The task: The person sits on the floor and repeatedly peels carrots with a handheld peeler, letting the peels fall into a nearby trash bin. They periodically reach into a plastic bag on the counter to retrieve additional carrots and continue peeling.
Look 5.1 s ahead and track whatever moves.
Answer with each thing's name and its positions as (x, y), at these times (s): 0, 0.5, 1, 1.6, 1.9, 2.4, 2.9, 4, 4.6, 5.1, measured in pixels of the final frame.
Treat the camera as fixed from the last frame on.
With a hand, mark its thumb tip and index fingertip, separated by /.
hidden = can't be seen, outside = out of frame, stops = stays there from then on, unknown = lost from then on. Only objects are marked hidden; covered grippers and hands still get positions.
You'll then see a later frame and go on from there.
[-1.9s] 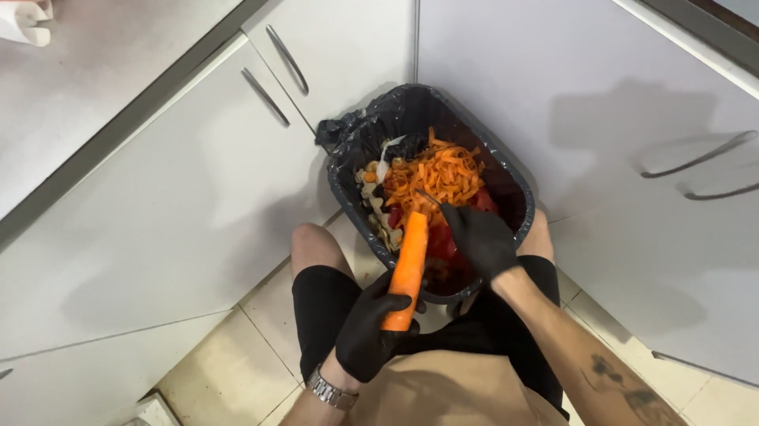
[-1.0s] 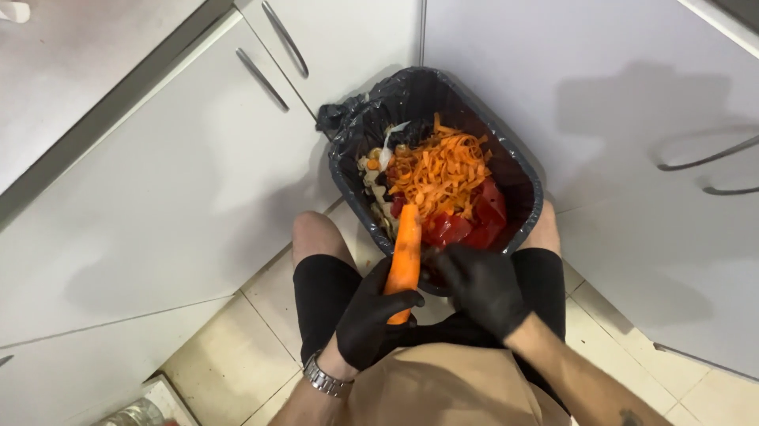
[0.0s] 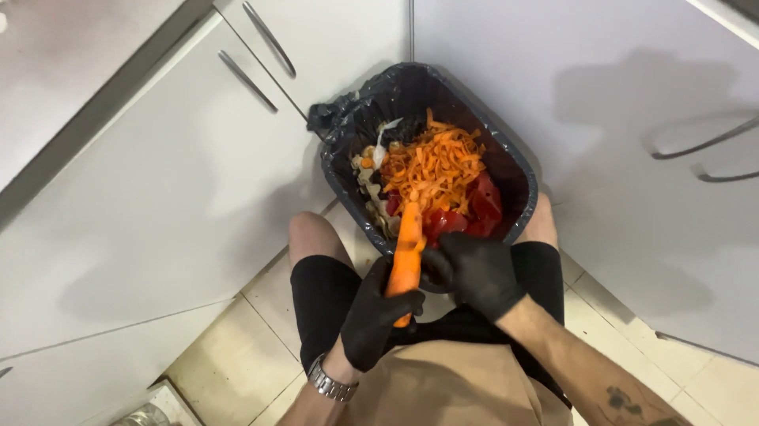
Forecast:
thick orange carrot: (407, 263) (400, 265) (398, 268) (389, 260) (394, 259) (396, 260) (397, 250) (383, 249) (403, 262) (401, 259)
red-handled vegetable peeler: (427, 250) (420, 258) (431, 205) (409, 217) (440, 194) (424, 216) (414, 250) (460, 227) (434, 214) (418, 260)
left hand: (424, 295)/(416, 269) (422, 293)/(411, 269) (411, 291)/(413, 269) (405, 278)/(404, 275) (408, 278)/(410, 270) (402, 273)/(412, 270) (383, 260)/(413, 281) (410, 280)/(412, 251) (416, 285)/(418, 274) (417, 281)/(417, 272)
right hand: (425, 251)/(444, 261) (426, 256)/(439, 268) (435, 210)/(445, 241) (412, 217)/(429, 235) (440, 196)/(446, 232) (424, 216)/(441, 235) (413, 255)/(429, 259) (436, 254)/(426, 225) (430, 227)/(433, 214) (413, 264)/(436, 268)

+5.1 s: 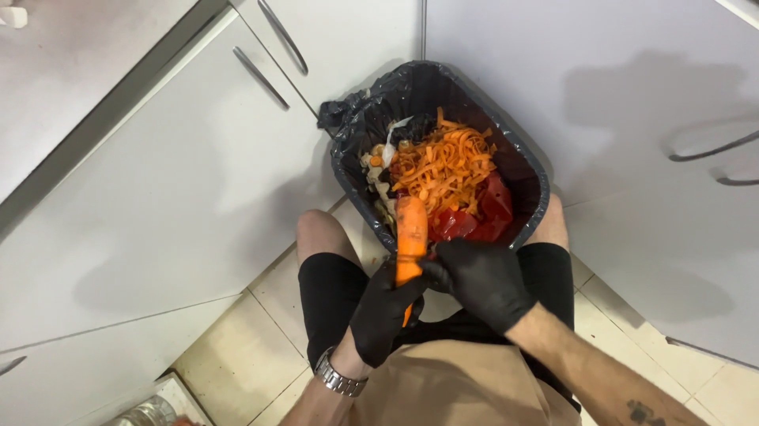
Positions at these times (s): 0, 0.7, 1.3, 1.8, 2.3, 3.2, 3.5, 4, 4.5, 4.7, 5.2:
red-handled vegetable peeler: (427, 258) (453, 200) (428, 219) (430, 255) (447, 199) (456, 214) (424, 251) (431, 240) (461, 201) (440, 223) (452, 203)
left hand: (426, 279)/(426, 270) (428, 297)/(421, 292) (418, 278)/(409, 286) (418, 268)/(418, 278) (418, 281)/(426, 292) (424, 278)/(415, 286) (424, 268)/(416, 279) (434, 251)/(437, 259) (433, 263)/(426, 277) (430, 253)/(428, 259) (428, 257)/(426, 260)
right hand: (422, 262)/(445, 267) (458, 200)/(457, 228) (430, 221)/(453, 234) (431, 250)/(452, 265) (447, 203)/(433, 230) (454, 215)/(470, 240) (427, 252)/(442, 268) (434, 242)/(449, 247) (464, 200)/(476, 232) (441, 229)/(452, 249) (453, 206)/(458, 226)

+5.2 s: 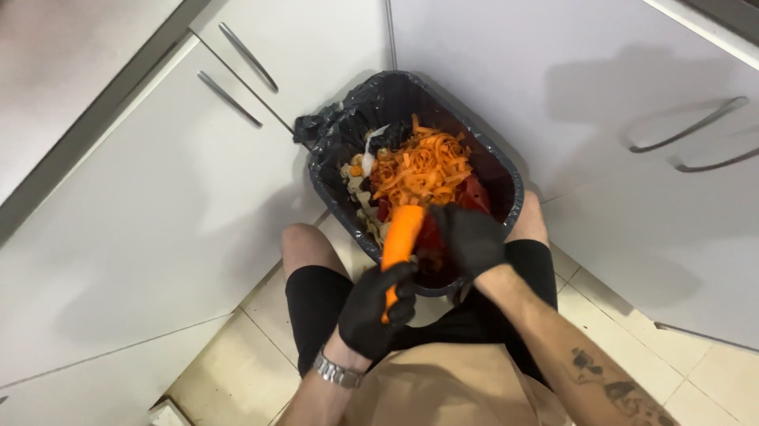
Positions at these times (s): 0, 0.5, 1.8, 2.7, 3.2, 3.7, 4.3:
thick orange carrot: (396, 257) (390, 259) (394, 269) (407, 275) (410, 272) (408, 276) (401, 272)
red-handled vegetable peeler: (433, 209) (438, 215) (415, 240) (427, 203) (432, 214) (429, 214) (420, 229)
left hand: (411, 265)/(410, 269) (402, 258)/(409, 270) (397, 267)/(401, 313) (397, 275)/(415, 295) (426, 275)/(427, 277) (422, 283)/(421, 290) (415, 282)/(417, 287)
right hand: (434, 213)/(440, 232) (443, 221)/(456, 246) (411, 254)/(432, 253) (431, 200)/(430, 223) (428, 216)/(447, 241) (431, 214)/(447, 233) (422, 235)/(440, 243)

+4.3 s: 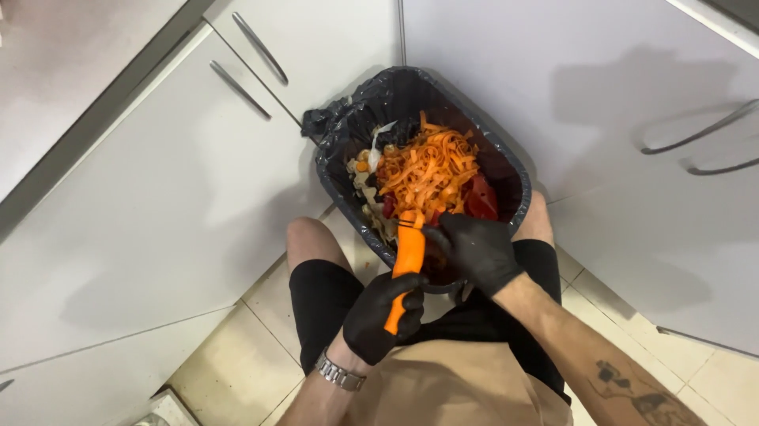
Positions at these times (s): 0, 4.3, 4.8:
thick orange carrot: (406, 269) outside hidden
long slender orange carrot: hidden (257, 124) (374, 218)
red-handled vegetable peeler: (425, 226) hidden (412, 251)
left hand: (419, 279)/(421, 284) (237, 74)/(236, 86) (384, 244)/(379, 203)

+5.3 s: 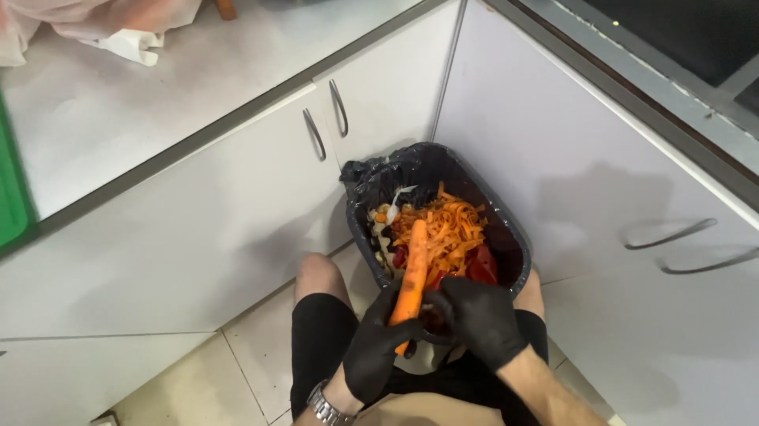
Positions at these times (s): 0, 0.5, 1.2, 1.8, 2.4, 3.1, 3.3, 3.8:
long slender orange carrot: (412, 285) (418, 302) (420, 304) (417, 310) (424, 298) (416, 299) stops
red-handled vegetable peeler: (431, 291) (455, 259) (450, 246) (441, 260) (432, 313) (426, 313) (439, 279) (433, 297)
left hand: (428, 325)/(427, 283) (428, 337)/(429, 306) (425, 334)/(427, 310) (428, 332)/(427, 315) (436, 328)/(429, 306) (432, 334)/(429, 309) (433, 336)/(433, 308) (419, 325)/(420, 309)
right hand: (433, 293)/(443, 302) (458, 264)/(463, 297) (454, 249)/(464, 283) (442, 262)/(450, 287) (433, 315)/(445, 325) (423, 317)/(435, 326) (439, 283)/(451, 298) (442, 300)/(445, 322)

